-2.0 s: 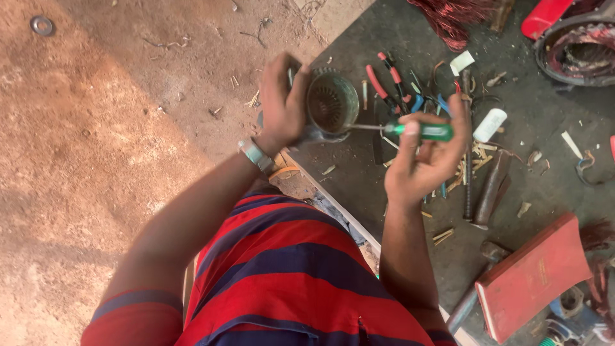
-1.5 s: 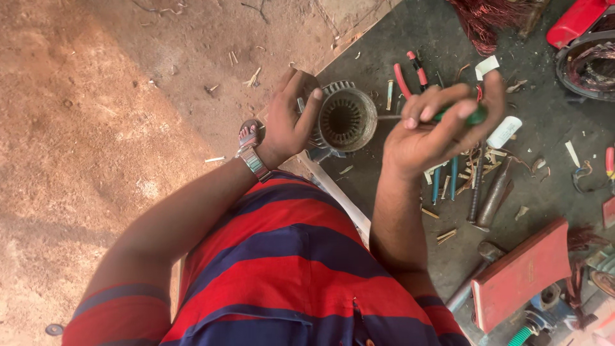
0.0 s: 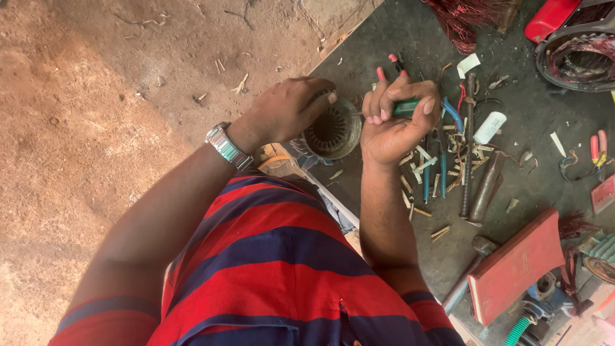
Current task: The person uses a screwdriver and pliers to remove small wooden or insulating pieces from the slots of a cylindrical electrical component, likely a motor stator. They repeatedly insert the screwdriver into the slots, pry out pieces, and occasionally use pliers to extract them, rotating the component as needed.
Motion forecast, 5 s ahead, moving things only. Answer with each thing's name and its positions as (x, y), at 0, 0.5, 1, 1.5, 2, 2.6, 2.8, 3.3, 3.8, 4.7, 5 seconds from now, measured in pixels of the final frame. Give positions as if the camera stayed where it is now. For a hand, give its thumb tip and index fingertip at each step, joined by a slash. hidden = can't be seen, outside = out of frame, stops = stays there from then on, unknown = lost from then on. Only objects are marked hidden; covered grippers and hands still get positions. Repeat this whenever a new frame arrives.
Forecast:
finned metal motor stator housing: (329, 130) (329, 133) (326, 137) (325, 134) (326, 137) (322, 141) (318, 136) (313, 138) (329, 128) (344, 145) (346, 144)
green-handled screwdriver: (394, 109) (393, 118) (390, 148) (384, 142) (393, 138) (379, 150) (370, 150) (380, 139) (390, 129) (346, 115) (346, 116)
red-and-black-handled pliers: (395, 77) (395, 77) (395, 77) (395, 77) (395, 77) (395, 77) (395, 77) (395, 77) (395, 77) (395, 77) (423, 107)
left hand: (335, 97)/(330, 90) (333, 101)/(330, 95) (327, 106)/(324, 100) (329, 101)/(325, 94) (332, 103)/(325, 98) (319, 109)/(320, 105) (318, 93)/(318, 103) (316, 84)/(326, 60) (337, 89)/(335, 86) (350, 134)/(352, 118) (354, 131)/(353, 113)
right hand: (432, 100)/(398, 97) (416, 102)/(398, 111) (436, 153)/(416, 151) (411, 143)/(401, 134) (431, 129)/(412, 126) (420, 153)/(398, 150) (392, 149)/(372, 149) (326, 74)/(323, 90) (411, 125)/(408, 108) (403, 136)/(424, 109) (403, 140)/(415, 128)

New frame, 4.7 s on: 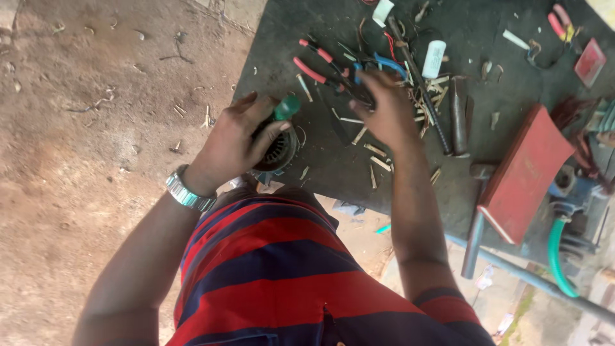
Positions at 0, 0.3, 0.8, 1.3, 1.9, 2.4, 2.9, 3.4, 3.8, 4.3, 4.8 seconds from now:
green-handled screwdriver: (277, 116) (274, 118) (277, 112) (277, 113) (279, 112) (281, 116) (263, 86) (261, 96) (272, 106) (280, 112) (281, 114)
red-and-black-handled pliers: (336, 79) (336, 78) (359, 97) (350, 87) (403, 94) (330, 112) (399, 103) (381, 114) (362, 119) (337, 93) (317, 110)
left hand: (288, 132)/(285, 115) (287, 129)/(281, 112) (288, 126)/(288, 106) (289, 127)/(290, 106) (287, 127)/(289, 113) (287, 131)/(292, 114) (270, 99)/(279, 83) (268, 109)/(269, 97) (277, 121)/(268, 105) (285, 124)/(283, 99) (285, 127)/(282, 104)
right hand: (353, 104)/(359, 70) (357, 107)/(362, 91) (351, 102)/(354, 71) (337, 103)/(327, 74) (333, 98)/(322, 67) (347, 105)/(341, 84) (383, 93)/(387, 79) (366, 111)/(374, 105) (355, 118)/(362, 99) (333, 92)/(342, 68) (323, 90)/(337, 78)

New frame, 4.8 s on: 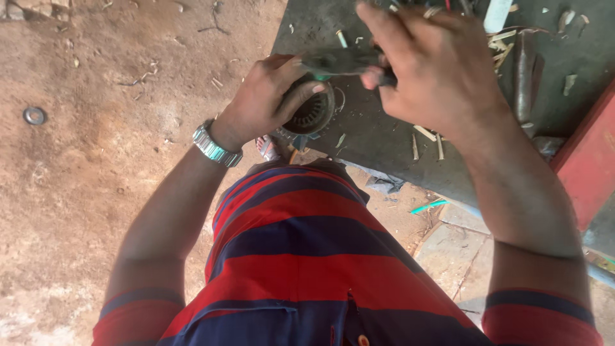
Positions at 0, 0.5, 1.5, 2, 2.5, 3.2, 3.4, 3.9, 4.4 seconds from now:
finned metal motor stator housing: (307, 109) (307, 109) (307, 109) (307, 109) (307, 109) (303, 104) (314, 94) (307, 80) (297, 80)
green-handled screwdriver: (318, 77) (306, 87) (287, 71) (309, 86) (397, 53) (416, 76) (422, 68) (387, 59) (325, 52)
red-and-black-handled pliers: (360, 65) (471, 54) (384, 94) (382, 91) (379, 85) stops
left hand: (322, 92)/(320, 66) (314, 97)/(312, 80) (308, 87)/(304, 56) (301, 97)/(309, 75) (284, 126)/(272, 74) (318, 156)/(240, 89) (333, 144)/(255, 66) (311, 129)/(258, 23) (301, 130)/(239, 25)
right hand: (367, 45)/(385, 29) (443, 56)/(460, 20) (380, 113)/(392, 65) (340, 105)/(350, 44) (432, 38)/outside (388, 93)/(410, 51) (396, 80)/(401, 58) (351, 54)/(364, 39) (330, 58)/(340, 46)

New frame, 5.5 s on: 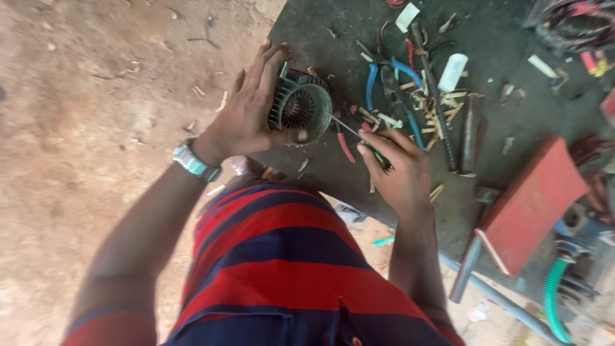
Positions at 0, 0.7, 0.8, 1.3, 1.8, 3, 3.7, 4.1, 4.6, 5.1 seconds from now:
finned metal motor stator housing: (300, 108) (295, 119) (296, 119) (294, 115) (293, 113) (297, 114) (285, 86) (297, 112) (307, 126) (308, 125)
green-handled screwdriver: (365, 142) (335, 144) (333, 143) (329, 143) (331, 144) hidden (355, 105) (369, 111) (357, 131) hidden
left hand: (298, 140)/(286, 50) (286, 142)/(293, 71) (286, 141)/(293, 72) (282, 128)/(284, 62) (280, 126)/(284, 62) (302, 135)/(319, 91) (277, 81)/(288, 16) (289, 90)/(309, 34) (304, 86)/(312, 66) (307, 85)/(314, 64)
right hand: (360, 147)/(363, 130) (332, 148)/(328, 134) (330, 149)/(326, 135) (326, 151)/(324, 136) (327, 148)/(326, 134) (333, 129)/(336, 123) (364, 109)/(391, 83) (394, 110)/(394, 93) (394, 129)/(381, 134) (353, 113)/(369, 106)

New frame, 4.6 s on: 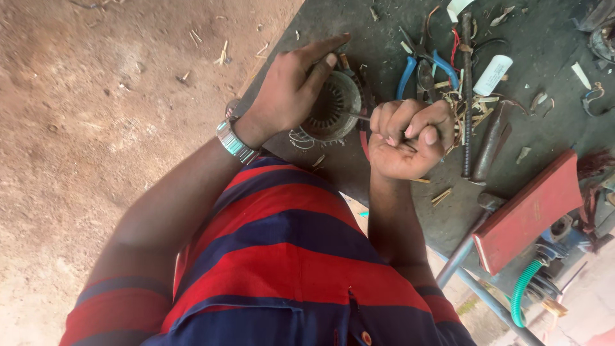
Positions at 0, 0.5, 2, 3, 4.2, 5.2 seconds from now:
finned metal motor stator housing: (329, 107) (330, 106) (312, 71) (333, 115) (334, 105) (332, 105)
green-handled screwdriver: (389, 125) hidden (452, 79) stops
red-and-black-handled pliers: (365, 130) hidden (384, 88) (400, 147) (447, 180) (403, 150)
left hand: (333, 58)/(345, 34) (336, 57)/(347, 32) (318, 14)/(315, 16) (341, 74)/(354, 48) (343, 61)/(353, 36) (342, 57)/(353, 36)
right hand: (433, 131)/(414, 130) (383, 99)/(402, 93) (379, 106)/(417, 68) (423, 169)/(403, 143) (420, 181)/(413, 172) (402, 153)/(389, 142)

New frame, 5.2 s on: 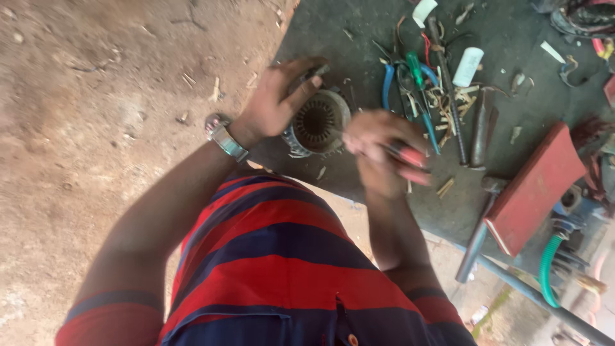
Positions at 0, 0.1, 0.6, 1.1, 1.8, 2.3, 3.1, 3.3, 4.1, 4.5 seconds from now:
finned metal motor stator housing: (317, 122) (316, 121) (316, 119) (312, 120) (325, 132) (320, 146) (303, 120) (303, 117) (310, 122) (310, 118)
green-handled screwdriver: (419, 81) (419, 81) (419, 81) (419, 81) (419, 81) (400, 111) (373, 155) (373, 146) (363, 148) (369, 143)
red-and-black-handled pliers: (386, 152) (409, 170) (405, 142) (371, 130) (420, 98) (421, 106) (421, 121) stops
left hand: (318, 79)/(324, 59) (315, 79)/(322, 58) (314, 77)/(323, 58) (314, 81)/(321, 59) (329, 131)/(340, 81) (323, 140)/(332, 90) (299, 95)/(301, 77) (301, 87)/(302, 75) (310, 90)/(308, 66) (313, 85)/(319, 54)
right hand: (386, 155)/(373, 147) (396, 158)/(386, 149) (425, 158)/(391, 135) (376, 148)/(367, 135) (410, 105)/(433, 86) (442, 68)/(462, 52) (401, 169)/(382, 170) (399, 158)/(385, 158) (406, 156)/(388, 165) (400, 154)/(388, 163)

